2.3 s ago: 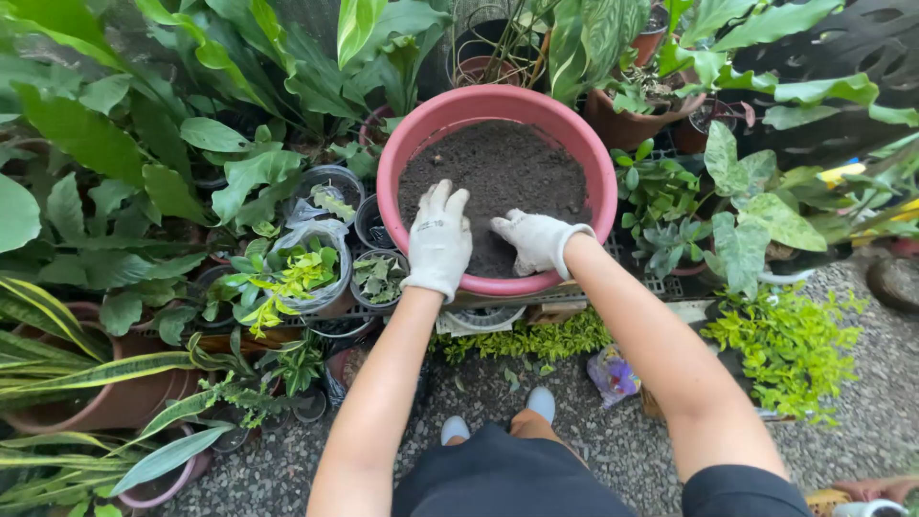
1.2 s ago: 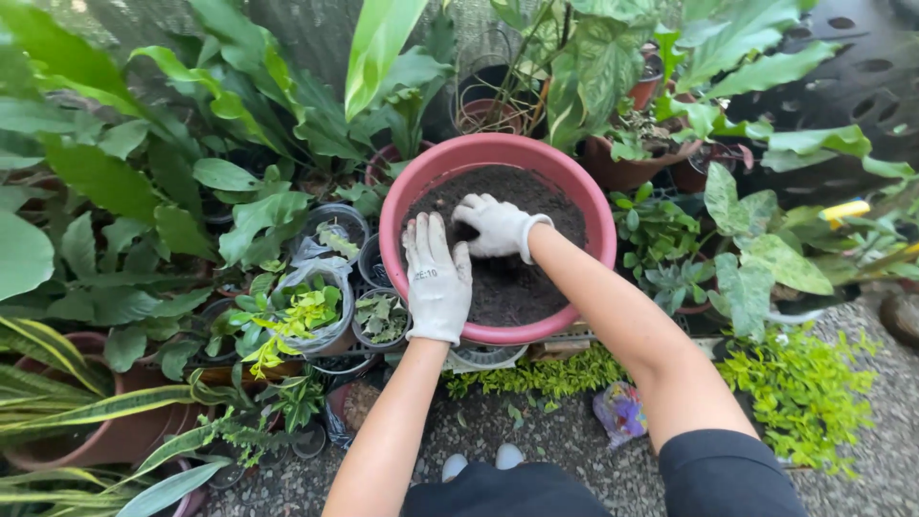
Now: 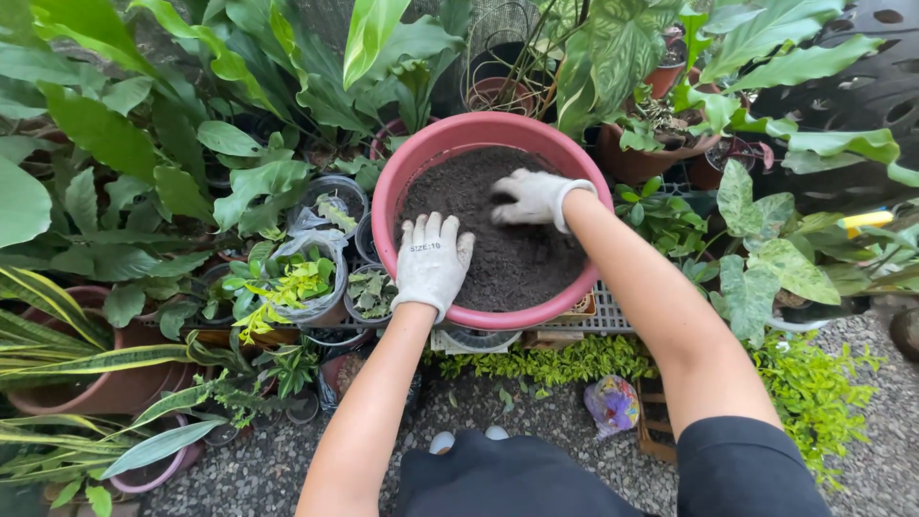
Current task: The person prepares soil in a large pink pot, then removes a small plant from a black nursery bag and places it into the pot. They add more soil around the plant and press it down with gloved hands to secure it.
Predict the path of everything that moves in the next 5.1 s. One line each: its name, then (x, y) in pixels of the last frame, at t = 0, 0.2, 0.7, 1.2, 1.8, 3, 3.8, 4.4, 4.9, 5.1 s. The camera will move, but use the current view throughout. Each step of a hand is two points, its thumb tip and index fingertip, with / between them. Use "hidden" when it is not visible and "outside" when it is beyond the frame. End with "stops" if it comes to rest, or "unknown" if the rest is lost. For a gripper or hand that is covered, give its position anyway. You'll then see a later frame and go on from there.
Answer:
left hand: (469, 238)/(453, 219) (467, 238)/(450, 226) (466, 247)/(454, 238) (459, 243)/(456, 228) (349, 282)/(351, 274) (387, 229)/(378, 233) (469, 220)/(456, 212) (461, 219)/(450, 207) (513, 243)/(481, 198) (490, 233)/(478, 198)
right hand: (492, 228)/(485, 201) (524, 220)/(549, 213) (501, 248)/(509, 225) (470, 288)/(472, 254) (472, 272)/(478, 255) (476, 272)/(478, 254) (508, 245)/(521, 217) (512, 239)/(512, 224) (510, 237)/(516, 231) (512, 234)/(523, 227)

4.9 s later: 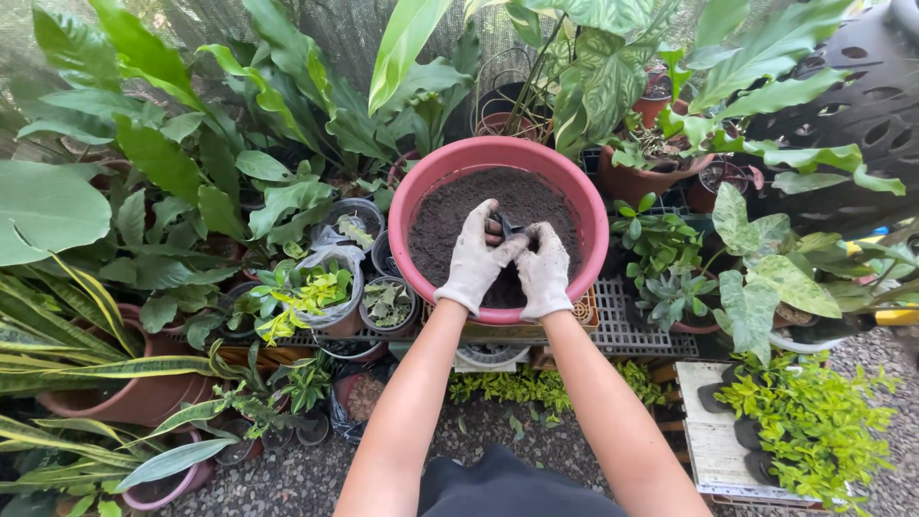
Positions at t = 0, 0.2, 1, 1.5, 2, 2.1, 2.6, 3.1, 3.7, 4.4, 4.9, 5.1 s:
small black plastic nursery bag: (507, 230) (507, 227) (487, 209) (493, 224) (514, 234) (507, 233) (502, 227) (510, 216) (503, 225) (492, 230) (487, 237) (485, 228)
left hand: (522, 243)/(493, 204) (501, 234)/(490, 202) (475, 225)/(472, 204) (483, 227)/(483, 207) (500, 242)/(505, 227) (506, 244)/(509, 228) (504, 234)/(503, 206) (515, 206)/(520, 196) (494, 214)/(501, 200) (487, 211)/(489, 205) (480, 222)/(480, 210) (476, 222)/(474, 205)
right hand: (520, 242)/(526, 236) (522, 238)/(531, 231) (479, 268)/(493, 231) (506, 274)/(504, 258) (534, 205)/(534, 191) (518, 204)/(518, 187) (505, 200)/(503, 187) (504, 183)/(499, 174) (522, 218)/(500, 203) (504, 239)/(494, 227) (526, 268)/(509, 249) (532, 292)/(511, 273)

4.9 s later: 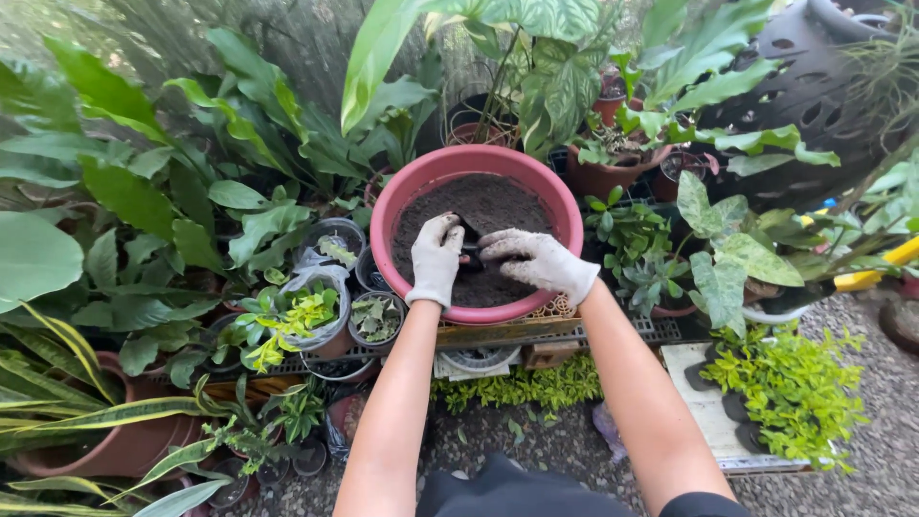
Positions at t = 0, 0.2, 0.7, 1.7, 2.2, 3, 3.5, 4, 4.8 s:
left hand: (460, 231)/(459, 219) (456, 231)/(453, 214) (458, 231)/(459, 215) (479, 243)/(472, 213) (463, 233)/(463, 213) (470, 217)/(474, 215) (460, 241)/(472, 231) (450, 223)/(463, 213) (469, 223)/(474, 209)
right hand: (508, 270)/(490, 253) (515, 293)/(494, 276) (467, 305)/(449, 292) (473, 227)/(464, 211) (491, 248)/(469, 226) (503, 240)/(488, 220) (505, 243)/(496, 214) (501, 284)/(487, 265) (474, 189)/(472, 175)

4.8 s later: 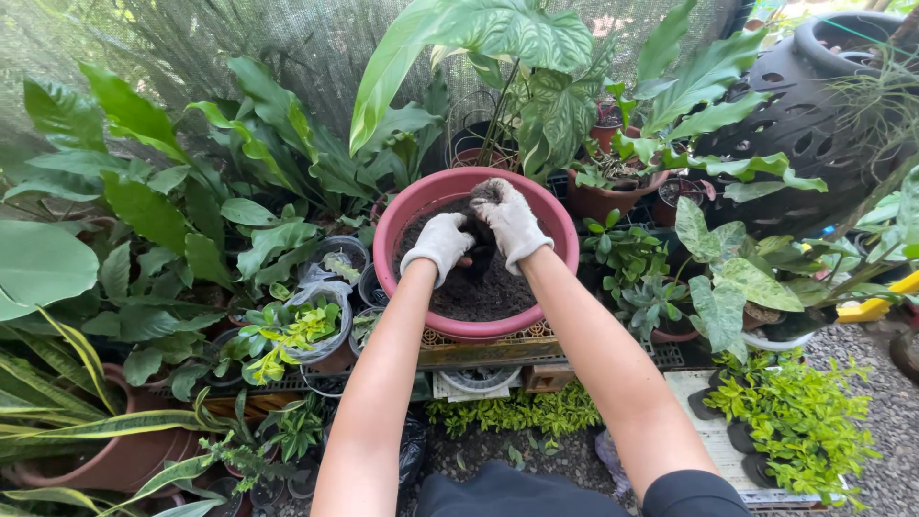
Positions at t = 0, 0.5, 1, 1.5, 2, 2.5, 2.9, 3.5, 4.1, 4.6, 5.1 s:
small black plastic nursery bag: (478, 247) (478, 245) (466, 249) (432, 239) (459, 258) (460, 243) (458, 241) (476, 261) stops
left hand: (469, 239)/(475, 226) (473, 234)/(474, 222) (447, 239)/(458, 225) (415, 225)/(423, 216) (443, 240)/(451, 230) (446, 241)/(444, 222) (473, 249)/(417, 206) (478, 295)/(463, 245) (459, 271)/(472, 241) (491, 236)/(491, 229) (466, 248)/(473, 237)
right hand: (475, 207)/(473, 193) (500, 219)/(477, 205) (504, 269)/(484, 217) (477, 278)/(466, 254) (484, 313)/(466, 293) (505, 231)/(502, 218) (508, 245)/(503, 230) (517, 237)/(519, 223) (513, 234)/(514, 222) (518, 235)/(520, 223) (524, 238)/(528, 223)

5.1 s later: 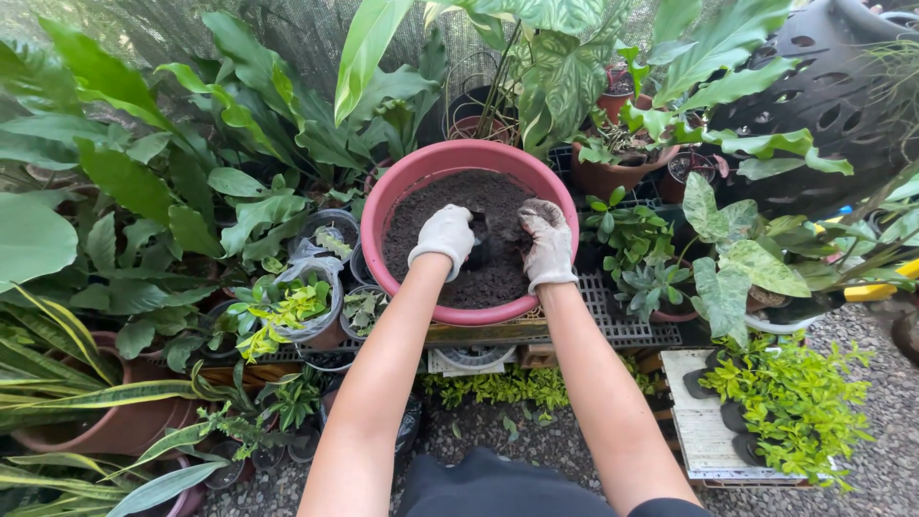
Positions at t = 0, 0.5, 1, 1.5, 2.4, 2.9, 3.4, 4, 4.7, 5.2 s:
small black plastic nursery bag: (478, 241) (475, 239) (467, 243) (468, 249) (482, 220) (488, 222) (468, 217) (474, 246) (475, 215) (473, 230)
left hand: (464, 230)/(472, 218) (479, 244)/(478, 231) (463, 244)/(463, 228) (458, 242)/(466, 225) (447, 229)/(457, 232) (463, 244)/(465, 237) (421, 231)/(444, 240) (442, 226)/(473, 225) (463, 242)/(468, 235) (429, 222)/(466, 222)
right hand: (526, 219)/(531, 203) (485, 193)/(485, 177) (476, 193)/(466, 181) (479, 260)/(463, 241) (489, 238)/(484, 216) (496, 238)/(488, 216) (475, 238)/(477, 211) (474, 238)/(466, 209) (476, 215)/(479, 193) (474, 229)/(475, 205)

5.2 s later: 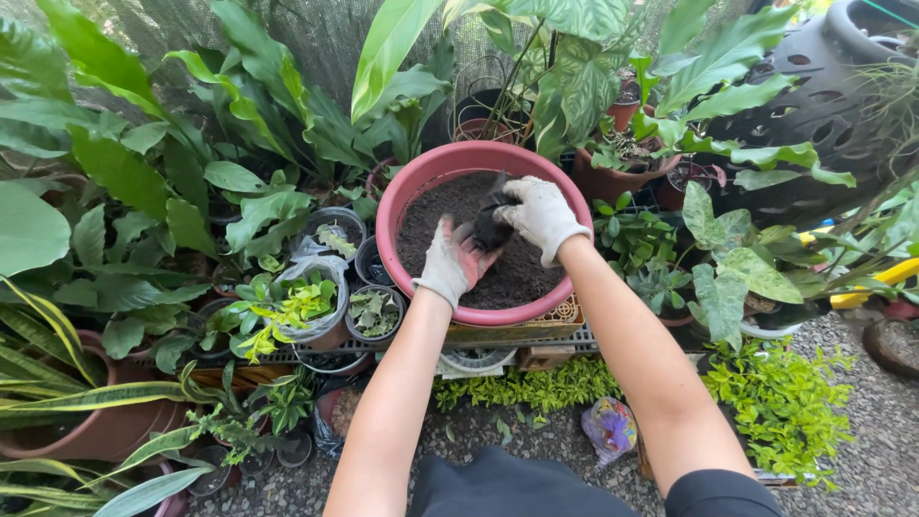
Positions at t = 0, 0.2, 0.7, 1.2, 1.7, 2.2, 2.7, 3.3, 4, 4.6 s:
small black plastic nursery bag: (492, 220) (483, 223) (482, 229) (479, 248) (478, 251) (484, 247) (483, 242) (483, 240) stops
left hand: (446, 211)/(482, 212) (437, 219)/(463, 227) (452, 214)/(478, 205) (414, 225)/(421, 216) (476, 199)/(474, 205) (467, 224)/(469, 220) (480, 221)/(475, 220) (468, 224)/(468, 214) (475, 234)/(475, 214) (462, 216)/(447, 195)
right hand: (498, 218)/(498, 194) (492, 216)/(496, 193) (492, 229)/(490, 213) (493, 262)/(486, 234) (500, 260)/(492, 245) (508, 252)/(499, 223) (511, 295)/(502, 277) (488, 211)/(478, 193) (496, 285)/(498, 251) (512, 235)/(502, 222)

